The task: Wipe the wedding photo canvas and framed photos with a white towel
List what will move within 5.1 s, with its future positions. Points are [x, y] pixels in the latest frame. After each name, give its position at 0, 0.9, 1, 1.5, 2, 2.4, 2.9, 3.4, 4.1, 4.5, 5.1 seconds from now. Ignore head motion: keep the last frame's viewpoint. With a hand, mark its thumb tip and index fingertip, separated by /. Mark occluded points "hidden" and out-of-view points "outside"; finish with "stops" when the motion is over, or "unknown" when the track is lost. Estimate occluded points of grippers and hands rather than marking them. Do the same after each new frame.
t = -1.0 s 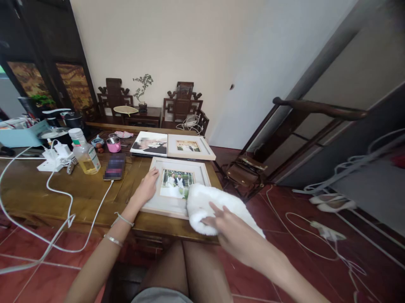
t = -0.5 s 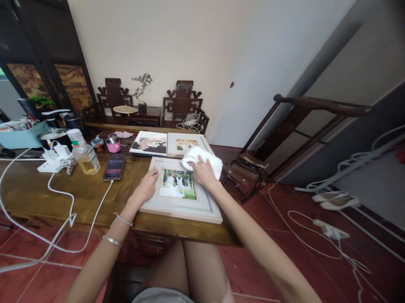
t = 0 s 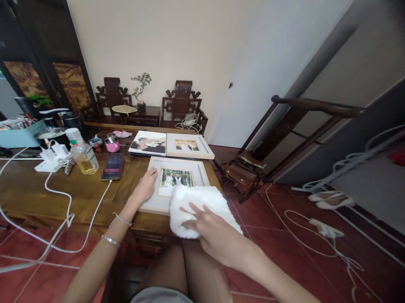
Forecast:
white fluffy towel: [201, 210] [189, 204] [185, 192] [174, 178] [205, 196] [181, 197] [218, 194] [215, 187] [168, 160] [208, 167] [215, 195]
left hand: [150, 183]/[160, 173] [150, 183]/[160, 173] [150, 183]/[160, 173] [148, 167]/[152, 160] [155, 178]/[161, 173] [150, 180]/[160, 172] [151, 182]/[161, 174] [150, 182]/[159, 173] [153, 181]/[164, 174] stops
right hand: [208, 236]/[180, 226] [201, 224]/[170, 222] [193, 212]/[168, 206] [165, 194]/[153, 187] [212, 216]/[188, 210] [185, 219]/[162, 212] [229, 212]/[207, 205] [217, 204]/[198, 198] [167, 170]/[156, 168] [212, 176]/[196, 176] [220, 215]/[198, 202]

